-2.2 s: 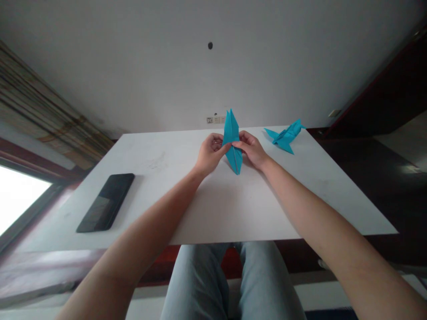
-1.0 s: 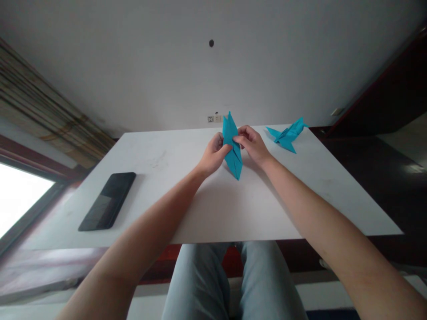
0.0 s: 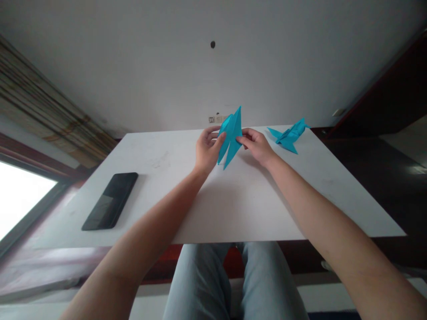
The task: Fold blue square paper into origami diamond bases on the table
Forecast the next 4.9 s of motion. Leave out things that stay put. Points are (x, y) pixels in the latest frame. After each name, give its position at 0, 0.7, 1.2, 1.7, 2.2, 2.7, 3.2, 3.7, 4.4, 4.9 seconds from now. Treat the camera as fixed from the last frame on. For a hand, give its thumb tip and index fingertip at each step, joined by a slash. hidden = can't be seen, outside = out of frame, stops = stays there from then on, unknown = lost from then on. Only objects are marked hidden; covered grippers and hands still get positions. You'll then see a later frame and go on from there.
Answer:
left hand: (227, 132)/(220, 129) (226, 131)/(225, 135) (236, 138)/(219, 129) (229, 137)/(220, 131) (226, 135)/(221, 133) (230, 140)/(223, 132) (222, 133)/(226, 139) (232, 140)/(223, 136) (225, 131)/(219, 134) (232, 141)/(226, 130)
right hand: (233, 138)/(236, 136) (236, 133)/(239, 127) (236, 131)/(242, 127) (238, 130)/(242, 128) (234, 136)/(244, 127) (235, 136)/(238, 133) (233, 137)/(233, 132) (230, 143)/(233, 138) (231, 140)/(234, 144) (241, 127)/(238, 127)

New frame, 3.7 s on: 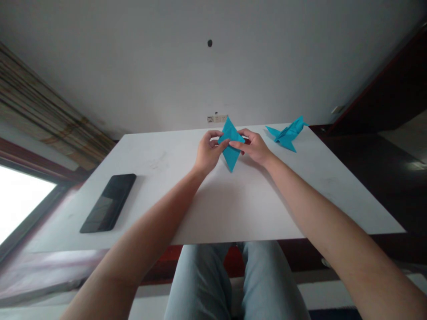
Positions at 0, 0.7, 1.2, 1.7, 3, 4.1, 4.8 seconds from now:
blue origami paper: (231, 142) (228, 138) (234, 138) (234, 135) stops
left hand: (230, 139)/(221, 136) (223, 131)/(217, 133) (230, 140)/(224, 129) (226, 135)/(223, 131) unknown
right hand: (228, 142)/(232, 138) (229, 140)/(232, 143) (239, 126)/(236, 126) (239, 127)/(232, 126) (237, 130)/(236, 128) (235, 130)/(235, 129) (228, 133)/(240, 122)

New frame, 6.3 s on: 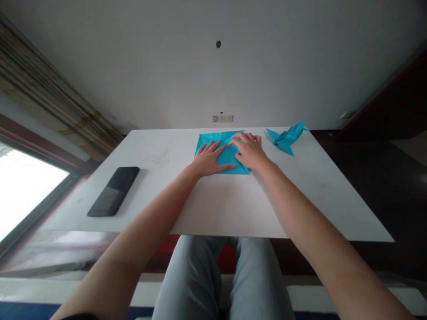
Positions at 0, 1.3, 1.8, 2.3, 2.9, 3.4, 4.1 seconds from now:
blue origami paper: (223, 152) (191, 141) (160, 145) stops
blue origami paper: (281, 142) (281, 142) (281, 142) (281, 142) (221, 131) (232, 141) (233, 140)
left hand: (235, 167)/(226, 144) (168, 132)/(168, 134) (147, 126)/(136, 120) (283, 143)/(279, 130) (219, 127)/(212, 128) (227, 146)/(221, 140) (222, 145)/(223, 139)
right hand: (238, 151)/(231, 143) (226, 154)/(227, 140) (224, 157)/(226, 143) (224, 157)/(222, 142) (222, 154)/(229, 137) (233, 140)/(235, 138) (234, 139)/(236, 138)

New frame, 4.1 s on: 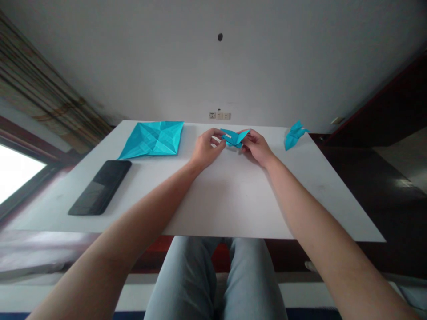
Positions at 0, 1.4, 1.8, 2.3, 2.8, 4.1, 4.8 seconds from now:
left hand: (223, 143)/(225, 136) (226, 130)/(220, 137) (222, 125)/(216, 132) (232, 141)/(224, 134) (230, 140)/(223, 135) (232, 141)/(223, 133) (233, 142)/(226, 137)

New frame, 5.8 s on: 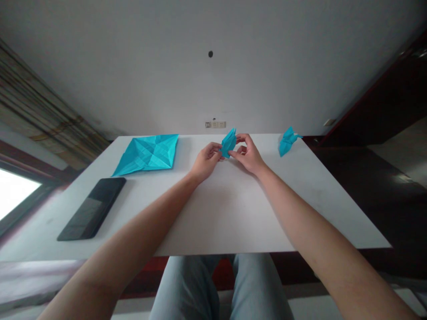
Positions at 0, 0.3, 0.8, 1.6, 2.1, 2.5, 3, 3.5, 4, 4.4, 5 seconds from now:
blue origami paper: (229, 143) (227, 141) (224, 149) (228, 136) (224, 144) (226, 149) (227, 149) (226, 148) (224, 149) stops
left hand: (223, 153)/(221, 150) (221, 146)/(221, 148) (225, 148)/(214, 143) (224, 144)/(221, 147) (224, 143)/(219, 147) (227, 148)/(219, 146) (227, 148)/(219, 147) (225, 146)/(217, 146) (221, 140)/(215, 142) (226, 146)/(216, 144) (227, 143)/(217, 147)
right hand: (227, 153)/(233, 140) (229, 147)/(230, 154) (224, 154)/(233, 141) (222, 162)/(219, 147) (227, 145)/(237, 127) (227, 145)/(231, 135) (229, 146)/(233, 137) (231, 143)/(226, 155) (223, 151)/(228, 138) (222, 149)/(229, 146) (223, 148)/(228, 152)

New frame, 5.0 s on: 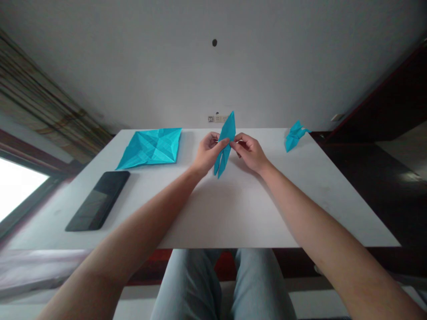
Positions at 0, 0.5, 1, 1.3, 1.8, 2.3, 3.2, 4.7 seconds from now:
blue origami paper: (225, 142) (235, 136) (243, 130) (238, 135) (231, 141) (231, 148) (236, 141) (231, 135)
left hand: (232, 137)/(221, 141) (240, 150)/(228, 149) (234, 148)/(227, 150) (234, 146)/(224, 142) (229, 137)/(220, 144) (235, 147)/(221, 149) (229, 142)/(224, 136) (226, 139)/(220, 132)
right hand: (228, 142)/(233, 147) (238, 132)/(241, 137) (246, 124)/(250, 131) (241, 128)/(246, 136) (234, 135)/(240, 142) (229, 144)/(233, 144) (233, 136)/(240, 142) (235, 133)/(241, 126)

